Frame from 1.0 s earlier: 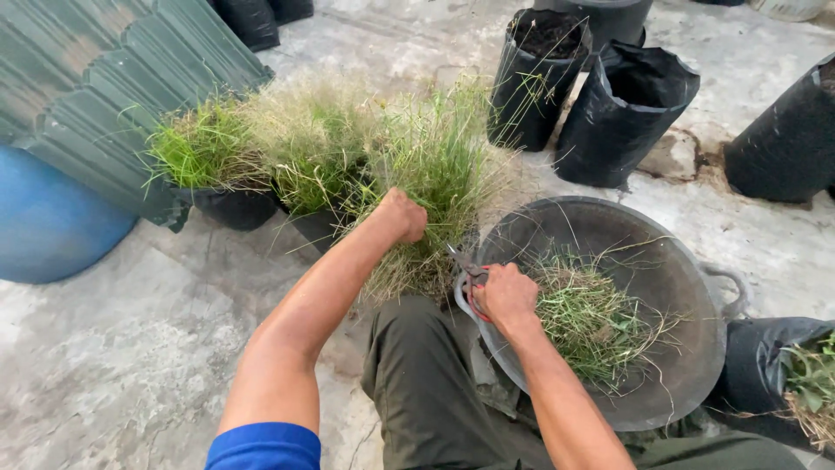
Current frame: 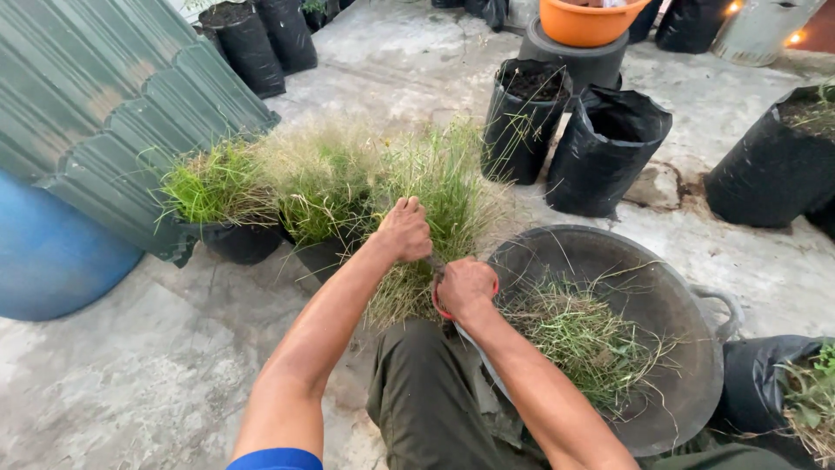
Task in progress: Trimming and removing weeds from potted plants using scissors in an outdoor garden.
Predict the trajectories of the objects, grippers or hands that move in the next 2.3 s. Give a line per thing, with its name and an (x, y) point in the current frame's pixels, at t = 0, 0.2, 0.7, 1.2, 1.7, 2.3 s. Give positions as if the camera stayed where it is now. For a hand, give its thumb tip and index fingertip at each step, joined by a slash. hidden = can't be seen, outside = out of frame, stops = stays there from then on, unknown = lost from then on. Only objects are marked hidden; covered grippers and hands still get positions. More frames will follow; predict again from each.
red-handled scissors: (441, 274) (438, 273) (466, 264) (526, 249) (617, 281) (703, 268)
small tuft of grass: (425, 245) (423, 234) (426, 166) (515, 136) (599, 253) (635, 310)
left hand: (422, 241)/(407, 244) (418, 225)/(406, 233) (413, 162)/(415, 179) (492, 144)/(489, 156) (588, 260)/(577, 256) (629, 323)/(625, 291)
right hand: (443, 279)/(463, 276) (446, 281)/(454, 289) (462, 270)/(489, 276) (509, 260)/(553, 262) (607, 297)/(636, 302) (690, 292)/(728, 301)

